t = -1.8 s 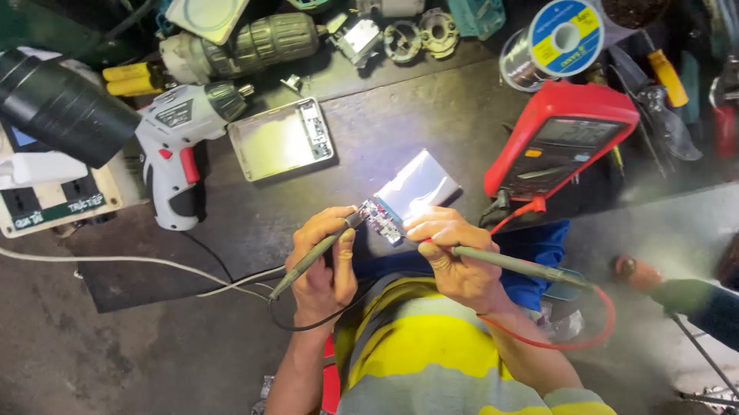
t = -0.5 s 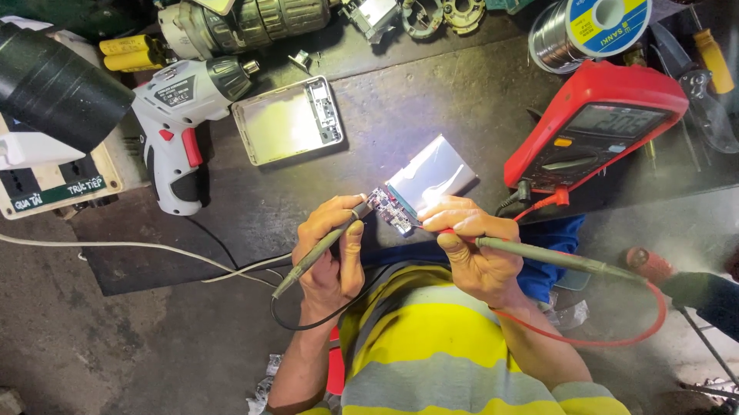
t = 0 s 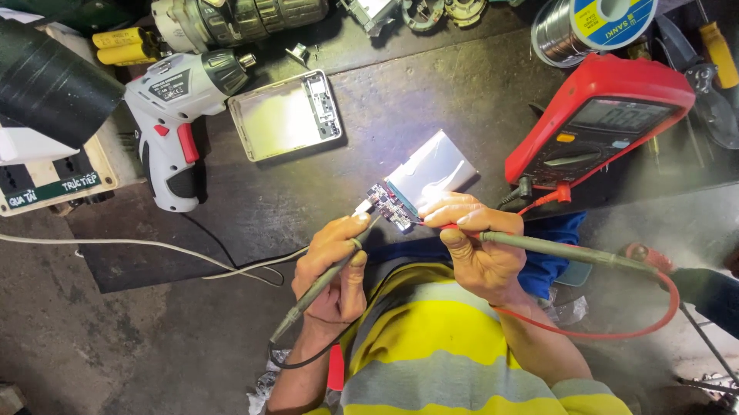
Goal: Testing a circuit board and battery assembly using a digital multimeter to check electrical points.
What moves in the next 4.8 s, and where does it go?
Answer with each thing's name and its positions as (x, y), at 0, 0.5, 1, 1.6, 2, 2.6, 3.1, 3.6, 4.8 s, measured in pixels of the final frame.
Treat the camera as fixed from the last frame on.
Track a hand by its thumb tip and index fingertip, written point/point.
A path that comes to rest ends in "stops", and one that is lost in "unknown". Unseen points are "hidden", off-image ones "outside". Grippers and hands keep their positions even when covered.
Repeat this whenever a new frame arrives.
multimeter probe with red tip and lead: (540, 246) (538, 249) (539, 250) (549, 242) (562, 246) (455, 331) (460, 350) (237, 293) (285, 259)
multimeter probe with black lead: (319, 286) (341, 290) (320, 285) (293, 238) (286, 236) (413, 350) (480, 299) (470, 265) (514, 227)
left hand: (364, 252)/(353, 247) (382, 260)/(374, 253) (364, 252)/(352, 247) (340, 217)/(331, 206) (339, 210)/(335, 197) (418, 326)/(424, 306) (450, 334)/(457, 311) (326, 252)/(334, 233) (346, 215)/(346, 200)
right hand: (441, 235)/(456, 228) (441, 235)/(458, 229) (443, 236)/(458, 231) (454, 237)/(470, 227) (458, 236)/(473, 226) (442, 336)/(419, 323) (440, 338)/(426, 313) (462, 274)/(467, 271) (462, 229)/(464, 214)

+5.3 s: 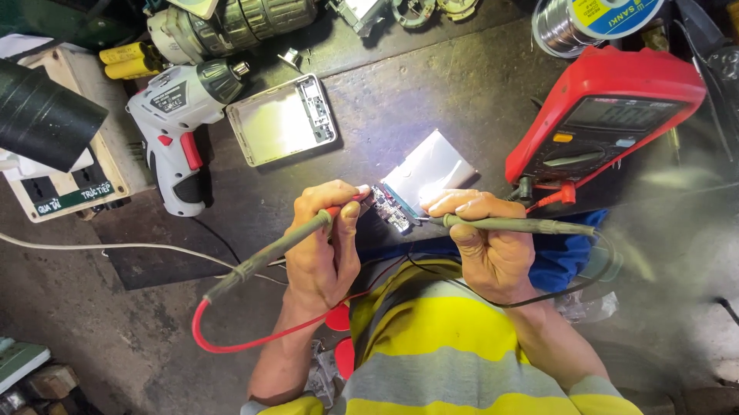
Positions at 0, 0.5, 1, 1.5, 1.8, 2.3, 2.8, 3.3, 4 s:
multimeter probe with red tip and lead: (281, 247) (291, 226) (291, 226) (290, 225) (291, 223) (296, 221) (294, 223) stops
multimeter probe with black lead: (510, 225) (508, 226) (502, 228) (501, 229) (498, 231) (476, 236) (470, 239) stops
left hand: (349, 206)/(349, 191) (356, 201)/(358, 189) stops
right hand: (450, 225)/(458, 212) (448, 227)/(457, 211) (449, 229)/(457, 216) (447, 230)/(455, 216) (443, 231)/(452, 216) (423, 242)/(434, 223) (418, 238)/(427, 224) (423, 237)/(430, 223) (424, 235)/(432, 227)

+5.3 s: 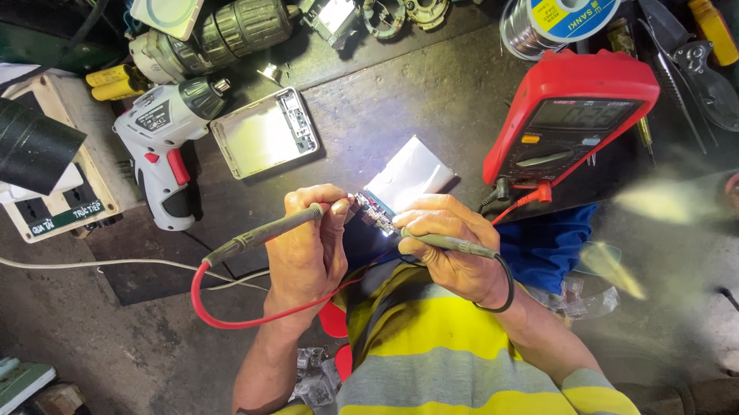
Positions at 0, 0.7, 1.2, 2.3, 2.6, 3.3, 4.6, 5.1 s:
multimeter probe with red tip and lead: (271, 231) (270, 230) (273, 236) (260, 261) stops
left hand: (338, 208)/(343, 195) (335, 206)/(346, 198) (335, 209)/(342, 200) (326, 220)/(324, 205) (326, 220)/(324, 203) (326, 219)/(326, 205) (323, 222)/(323, 209) (324, 221)/(320, 211)

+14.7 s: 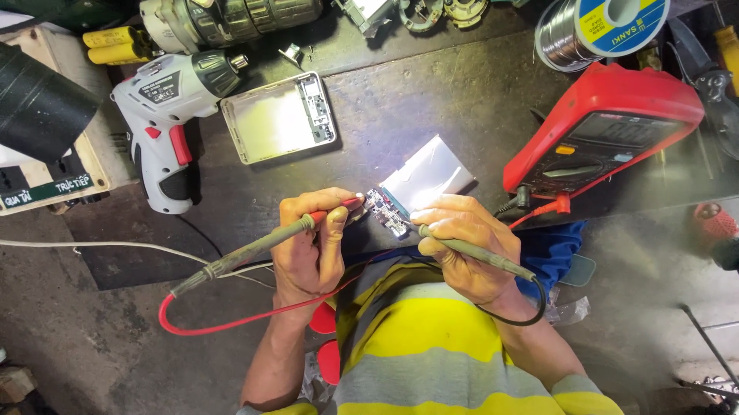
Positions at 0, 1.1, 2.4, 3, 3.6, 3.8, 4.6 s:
multimeter probe with red tip and lead: (261, 246) (290, 268) (303, 262) (301, 261) (300, 259) (300, 258) (290, 256)
left hand: (335, 210)/(336, 199) (355, 215)/(351, 205) (359, 211)/(358, 199) stops

